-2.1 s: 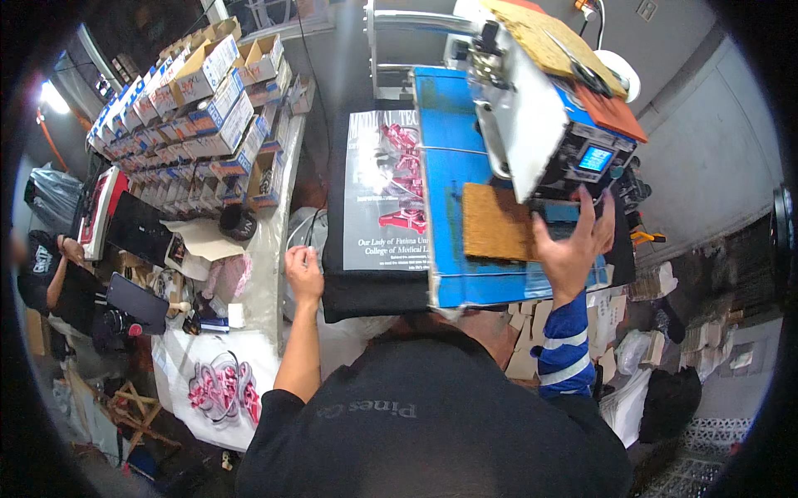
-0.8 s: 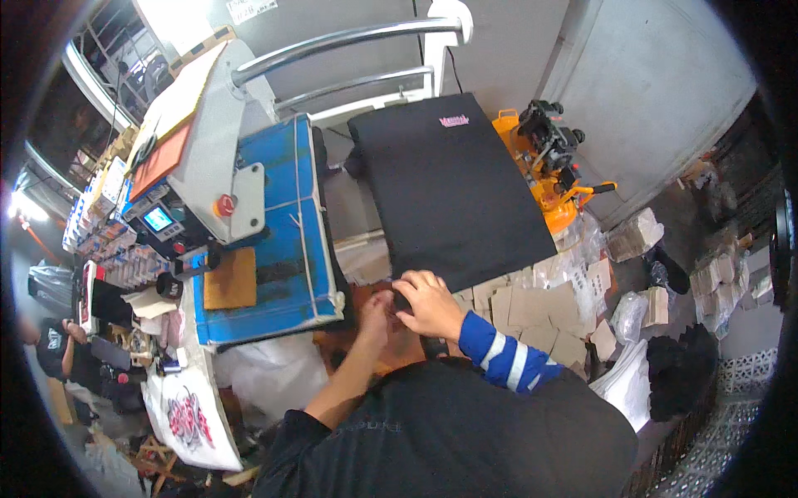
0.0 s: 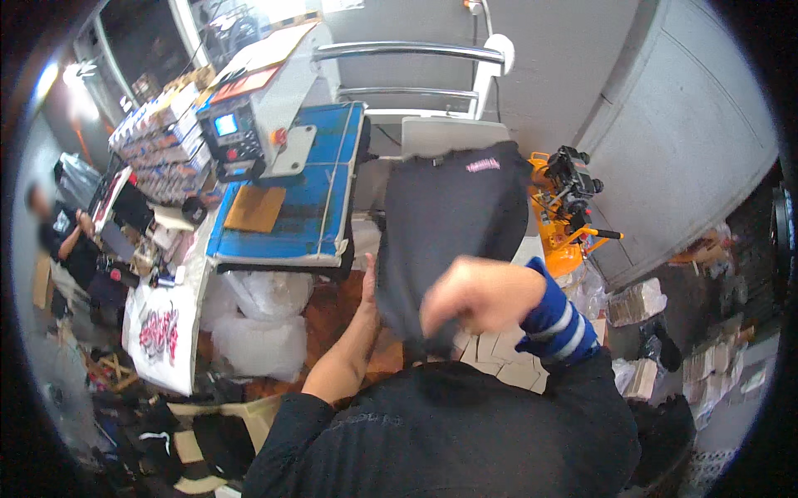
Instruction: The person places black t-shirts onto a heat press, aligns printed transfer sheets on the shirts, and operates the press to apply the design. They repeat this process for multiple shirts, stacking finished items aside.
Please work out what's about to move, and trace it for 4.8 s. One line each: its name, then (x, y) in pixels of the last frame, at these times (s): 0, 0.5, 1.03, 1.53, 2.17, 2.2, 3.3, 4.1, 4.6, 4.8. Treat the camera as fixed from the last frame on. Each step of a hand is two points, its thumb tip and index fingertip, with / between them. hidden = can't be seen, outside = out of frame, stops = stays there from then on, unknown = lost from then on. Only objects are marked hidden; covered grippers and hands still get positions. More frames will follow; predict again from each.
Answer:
black printed t-shirt: (449, 237) (404, 311) (425, 346) (448, 289) (447, 208) (447, 210) (454, 216) (463, 204) (464, 197) (462, 194)
left hand: (369, 250)/(408, 247) (340, 406)/(347, 365) (342, 359)/(345, 346) (349, 282)/(352, 271) (378, 102)/(373, 103) (379, 108)/(374, 110) (399, 161)/(394, 156) (406, 232)/(407, 220) (311, 205)/(309, 192) (243, 168)/(228, 162)
right hand: (464, 345)/(433, 329) (372, 367)/(368, 361) (496, 326)/(485, 317) (575, 263)/(572, 257) (526, 115)/(526, 118) (523, 120)/(523, 123) (517, 171)/(522, 169) (494, 250)/(501, 232) (481, 257)/(489, 238) (482, 256)/(490, 236)

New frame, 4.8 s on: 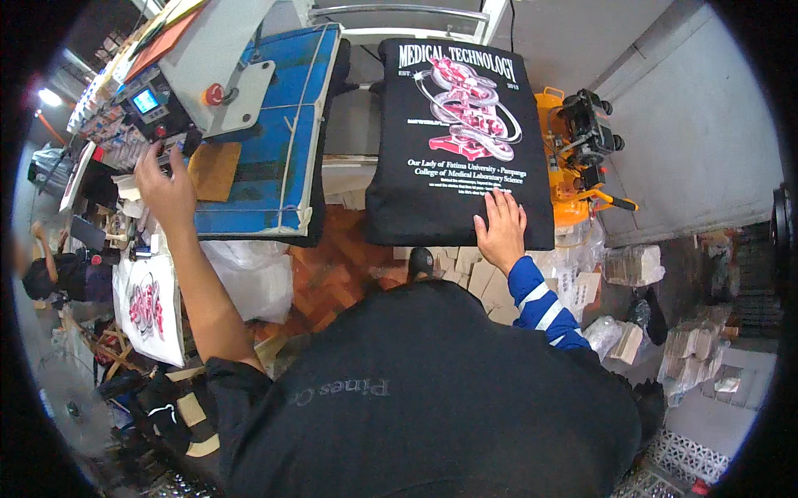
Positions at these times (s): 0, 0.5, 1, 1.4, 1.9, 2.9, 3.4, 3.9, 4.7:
blue and white heat press head: (237, 110) (240, 109) (233, 105) (265, 88) (318, 93) (468, 89) (474, 93) (453, 91) (463, 80)
black printed t-shirt: (459, 137) (461, 132) (375, 77) stops
black t-shirt with transfer sheet: (317, 205) (317, 205) (317, 205) (317, 205) (317, 205) (317, 205) (257, 142) stops
left hand: (175, 146)/(159, 142) (202, 135)/(179, 136) (209, 147)/(182, 132) (254, 137)/(224, 125) (345, 257)/(338, 244) (199, 245)/(212, 246) (194, 223)/(202, 223) (193, 228)/(196, 228) (190, 227)/(192, 228)
right hand: (478, 219)/(489, 195) (474, 218)/(487, 193) (473, 244)/(470, 216) outside (346, 74)/(391, 24) (544, 91)/(592, 92) (558, 96)/(601, 95) (531, 64)/(540, 66) (506, 78)/(585, 68)

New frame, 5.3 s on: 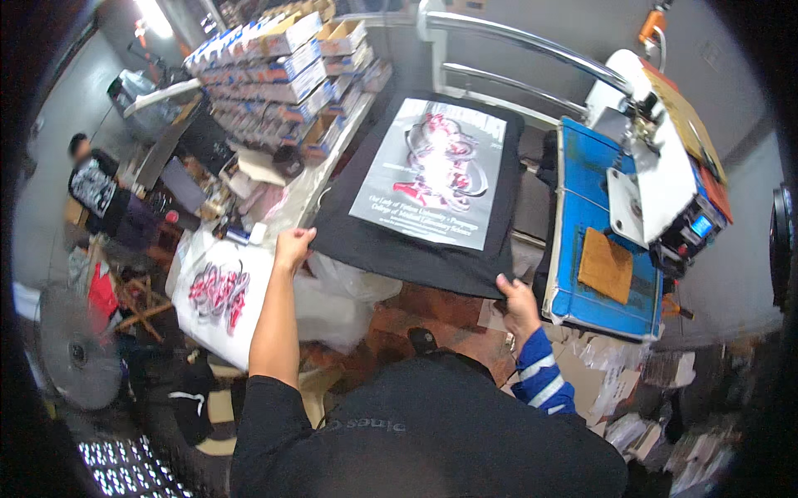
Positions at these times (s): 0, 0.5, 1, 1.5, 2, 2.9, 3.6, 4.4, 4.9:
black t-shirt with transfer sheet: (421, 187) (287, 287) outside outside outside stops
plain black t-shirt: (262, 410) (262, 410) (262, 410) (262, 410) (262, 410) (262, 410) (258, 408) (396, 398) (419, 366)
left hand: (312, 229)/(312, 234) (211, 358)/(214, 335) unknown
right hand: (500, 276)/(494, 275) outside (147, 475)/(151, 476) (297, 457)/(300, 447) (447, 288)/(444, 282) (358, 356)/(365, 350) (376, 376)/(381, 369) (394, 388)/(399, 388) (484, 344)/(482, 344)

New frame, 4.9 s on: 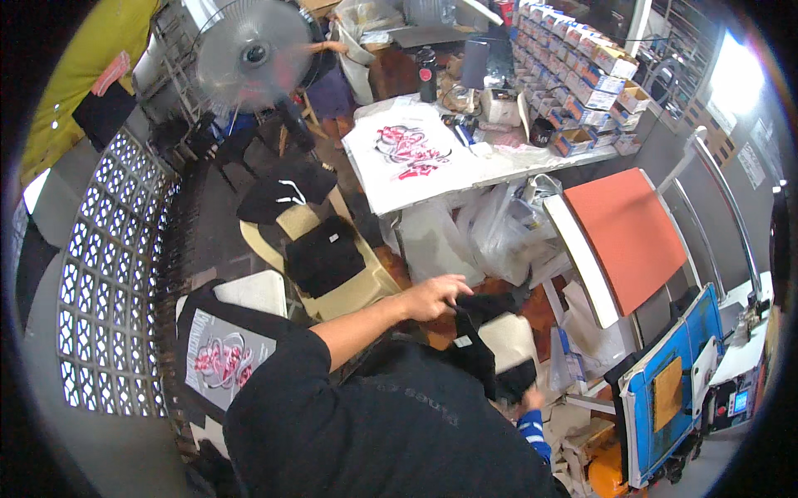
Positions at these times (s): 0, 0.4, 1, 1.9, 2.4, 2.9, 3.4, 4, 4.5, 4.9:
plain black t-shirt: (480, 349) (500, 400) (488, 333) (541, 270) (571, 258) (581, 237) (582, 229) (605, 214) (607, 256) (596, 264)
left hand: (450, 311)/(446, 303) (503, 375)/(510, 369) (520, 336)/(523, 325) (513, 173)/(522, 172) (556, 153)/(562, 151) (543, 114)/(541, 113) (533, 90)/(529, 98) (560, 81)/(552, 87) (625, 141)/(620, 137) (632, 155)/(629, 153)
right hand: (531, 383)/(527, 383) (518, 433)/(520, 433) (501, 349)/(513, 339) (603, 351)/(606, 346) (637, 360)/(638, 352) (674, 350)/(683, 342) (692, 349)/(698, 334) (717, 329)/(718, 332) (704, 283)/(704, 287) (693, 267)/(695, 272)

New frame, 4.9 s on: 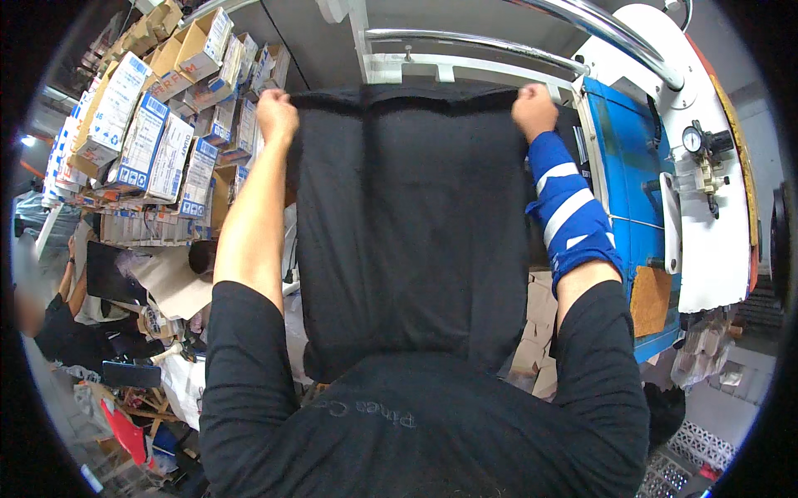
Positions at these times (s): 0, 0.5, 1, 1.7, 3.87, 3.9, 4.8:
plain black t-shirt: (411, 224) (409, 224) (406, 245) (411, 263) (205, 392) (211, 363) (424, 374)
left hand: (287, 93)/(282, 94) (371, 168)/(362, 132) (309, 318)/(309, 314) (281, 325)/(274, 307) (46, 327)/(62, 317) (37, 320)/(48, 316) (260, 332)/(260, 315)
right hand: (516, 92)/(524, 89) (440, 164)/(456, 133) (520, 308)/(516, 309) (556, 314)/(559, 305) unknown

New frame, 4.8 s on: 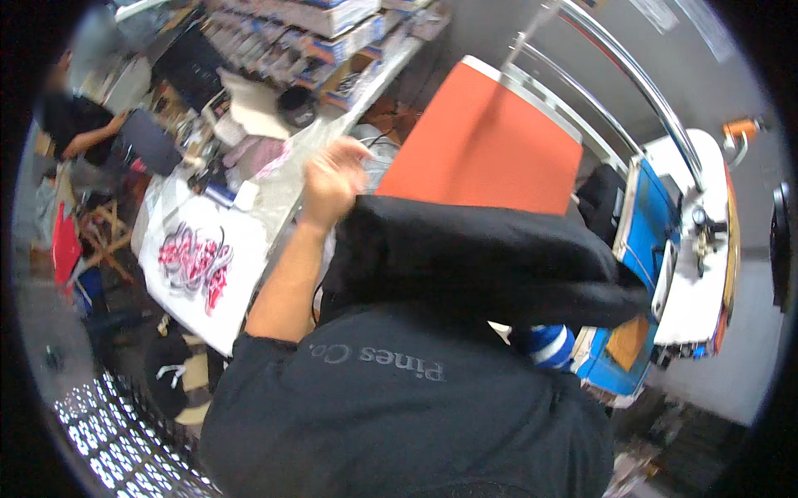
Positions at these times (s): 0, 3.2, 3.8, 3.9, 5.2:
plain black t-shirt: (480, 261) (660, 61) (673, 40) (615, 106) (476, 196)

